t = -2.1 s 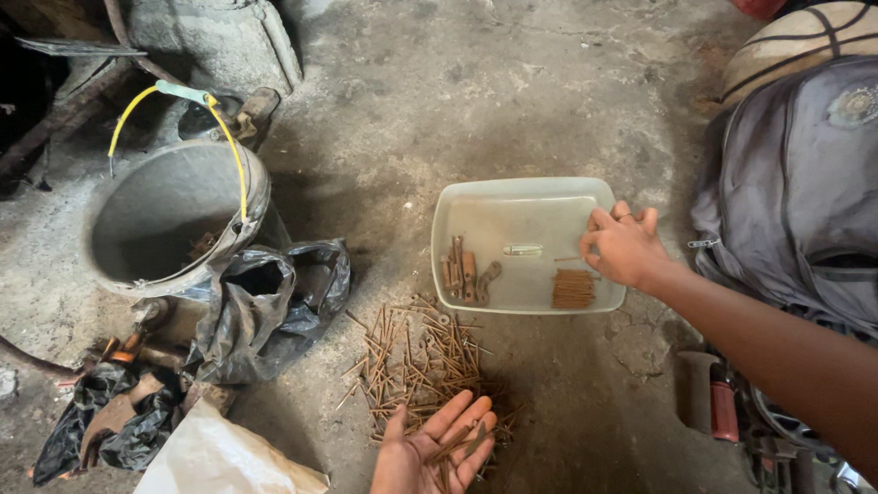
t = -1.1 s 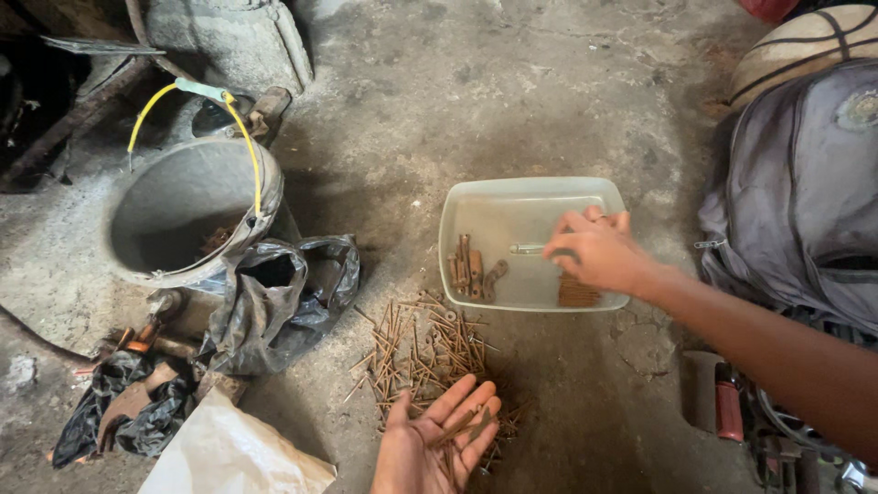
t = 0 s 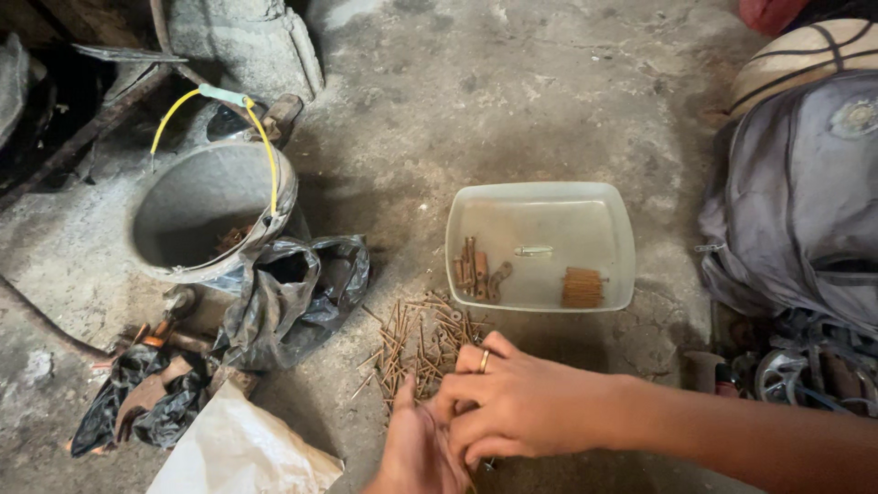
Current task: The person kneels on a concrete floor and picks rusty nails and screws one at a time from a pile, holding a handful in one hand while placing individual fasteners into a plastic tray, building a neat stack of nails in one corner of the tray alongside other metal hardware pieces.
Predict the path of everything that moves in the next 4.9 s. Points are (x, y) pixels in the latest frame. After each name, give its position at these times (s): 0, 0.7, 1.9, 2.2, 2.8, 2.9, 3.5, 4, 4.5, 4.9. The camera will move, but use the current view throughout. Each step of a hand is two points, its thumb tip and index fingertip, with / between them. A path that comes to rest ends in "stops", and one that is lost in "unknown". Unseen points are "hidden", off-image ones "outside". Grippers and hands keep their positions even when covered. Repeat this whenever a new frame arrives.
small handful of rusty nails and metal bits: hidden (469, 421) (464, 421) (463, 423) (456, 433) (457, 436) (465, 427) (464, 414) (459, 415) (455, 420)
rusty nail: hidden hidden hidden hidden hidden hidden (485, 350) (577, 266) stops
right hand: (476, 467)/(469, 460) (535, 277)/(530, 275) (549, 272)/(544, 265) (502, 355)/(495, 348) (509, 440)/(499, 434) (504, 441)/(493, 435) (499, 334)/(489, 329) (575, 257)/(573, 255) (583, 259)/(576, 257) (586, 264)/(572, 265)

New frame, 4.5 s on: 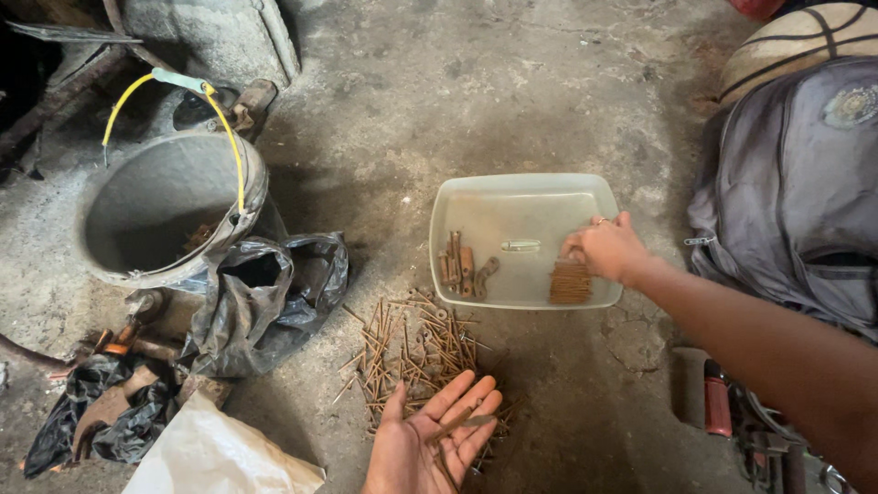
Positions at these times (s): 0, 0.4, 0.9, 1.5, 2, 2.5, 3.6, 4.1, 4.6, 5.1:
small handful of rusty nails and metal bits: (447, 431) (444, 436) (446, 434) (447, 460) (451, 457) (454, 444) (449, 444) (446, 443) (448, 457) (450, 454)
right hand: (576, 257)/(568, 254) (579, 262)/(564, 263) (543, 267)/(529, 264) (463, 441)/(454, 425) (466, 432)/(467, 421) (570, 269)/(572, 266) (577, 267)/(565, 263) (514, 296)/(498, 287) (449, 443)/(449, 431) (449, 440)/(453, 427)

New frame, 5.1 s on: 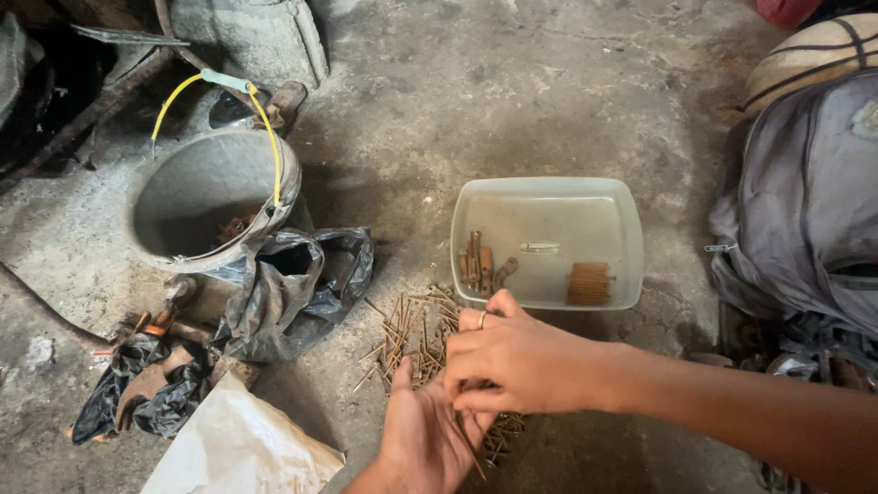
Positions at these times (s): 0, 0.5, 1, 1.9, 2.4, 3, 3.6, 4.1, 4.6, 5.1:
small handful of rusty nails and metal bits: (462, 432) (460, 419) (458, 419) (457, 421) (461, 410) (457, 410) (457, 413) (452, 417) (451, 413) (442, 393)
rusty nail: hidden (495, 294) (580, 260) (579, 261) hidden hidden hidden hidden hidden hidden
rusty nail: hidden hidden hidden hidden hidden (494, 354) (519, 337) (583, 270) hidden hidden
left hand: (401, 353)/(490, 351) (396, 364)/(467, 356) (396, 373)/(463, 366) (401, 371)/(464, 364) (400, 355)/(465, 352) (392, 347)/(464, 339) (393, 352)/(461, 336) (388, 366)/(454, 348) (387, 358)/(454, 342) (373, 347)/(437, 321)
right hand: (463, 413)/(467, 402) (504, 297)/(504, 293) (578, 255)/(581, 254) (589, 257)/(578, 257) (517, 291)/(506, 287) (504, 370)/(507, 354) (529, 341)/(530, 332) (594, 267)/(594, 268) (585, 262)/(581, 249) (482, 395)/(484, 383)

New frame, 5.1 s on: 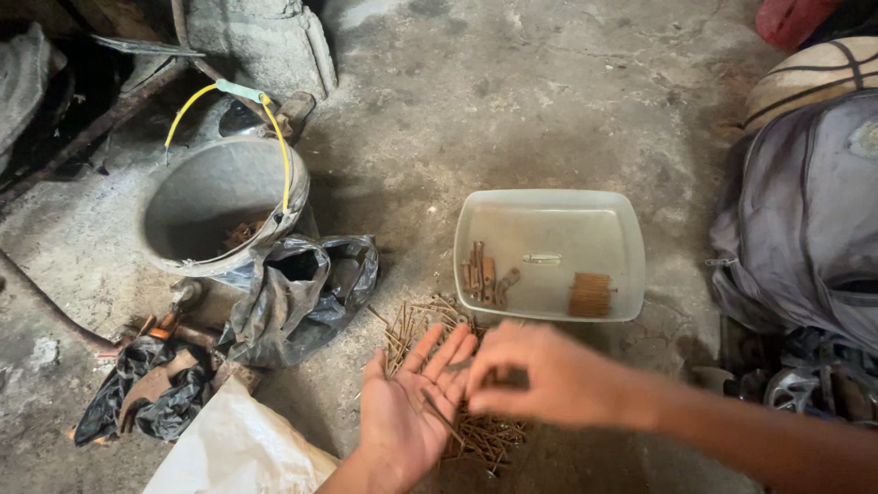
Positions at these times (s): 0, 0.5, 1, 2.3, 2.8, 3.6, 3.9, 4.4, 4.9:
rusty nail: hidden (443, 425) (573, 303) hidden hidden hidden hidden hidden hidden
left hand: (377, 351)/(440, 326) (369, 349)/(422, 320) (403, 356)/(432, 346) (358, 382)/(383, 372) (387, 397)/(406, 392) (394, 408)/(412, 405) (389, 409)/(410, 407) (394, 403)/(412, 401) (393, 399)/(415, 397)
right hand: (484, 401)/(486, 389) (452, 439)/(464, 433) (569, 307)/(574, 299) (493, 392)/(477, 362) (525, 424)/(505, 411) (500, 439)/(462, 396) (502, 434)/(466, 381) (491, 428)/(464, 379) (492, 429)/(463, 394)

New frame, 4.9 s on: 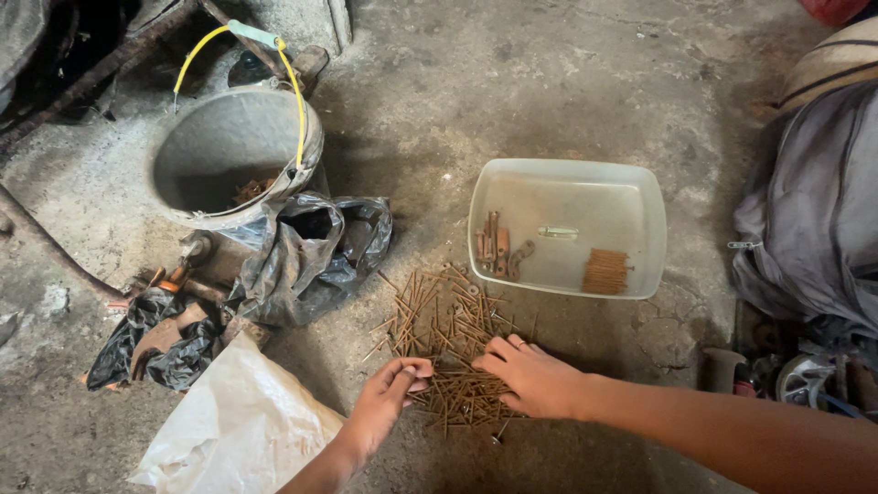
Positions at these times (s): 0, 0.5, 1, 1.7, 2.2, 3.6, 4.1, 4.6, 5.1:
large handful of rusty nails: (480, 377) (483, 376) (481, 363) (438, 372) (442, 378) (446, 378) (449, 377) (446, 376) (438, 383)
shiny silver nail: hidden hidden hidden hidden hidden (459, 371) (459, 376) (450, 373) (530, 297)
left hand: (407, 368)/(428, 368) (406, 363)/(427, 360) (388, 347)/(417, 340) (422, 358)/(453, 357) (425, 348)/(466, 342) (430, 347)/(469, 320) (431, 352)/(470, 325) (427, 353)/(463, 325) (422, 354)/(461, 330)
right hand: (505, 402)/(477, 366) (502, 397)/(479, 369) (488, 378)/(474, 352) (449, 397)/(413, 364) (478, 348)/(448, 343) (505, 392)/(498, 378) (488, 384)/(484, 363) (474, 383)/(486, 368) (525, 306)/(533, 298)

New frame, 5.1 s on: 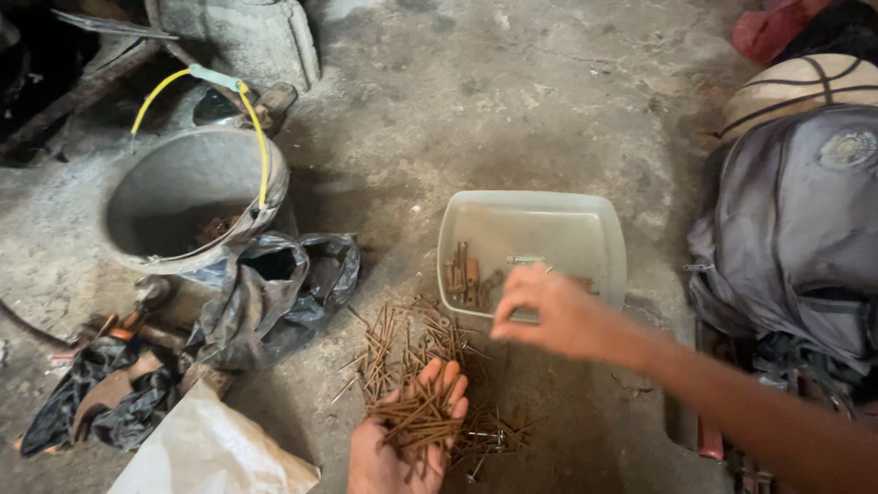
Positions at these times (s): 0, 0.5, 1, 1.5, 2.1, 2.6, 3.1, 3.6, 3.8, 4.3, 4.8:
large handful of rusty nails: (414, 420) (405, 419) (403, 421) (408, 424) (431, 424) (437, 429) (431, 442) (426, 439) (426, 438) (426, 435) (432, 434)
shiny silver nail: (500, 336) (539, 293) (563, 266) (573, 274) (573, 274) (573, 274) (573, 274) (573, 274) (573, 274) (573, 274) hidden
rusty nail: hidden hidden hidden hidden hidden (440, 421) (496, 331) (569, 281) (569, 280) (571, 280) hidden
left hand: (396, 392)/(436, 364) (386, 392)/(421, 366) (384, 395)/(421, 369) (389, 395)/(427, 367) (409, 394)/(452, 368) (414, 398)/(449, 388) (414, 407)/(453, 381) (408, 407)/(447, 383) (407, 408)/(446, 383) (409, 407)/(445, 382) (411, 403)/(451, 378)
right hand: (499, 337)/(506, 329) (578, 268)/(583, 264) (577, 271)/(576, 269) (561, 262)/(561, 255) (474, 373)/(464, 365) (452, 436)/(452, 419) (506, 332)/(509, 325) (579, 282)/(580, 276) (578, 279)/(580, 275) (582, 280)/(583, 270) (551, 275)/(552, 263)

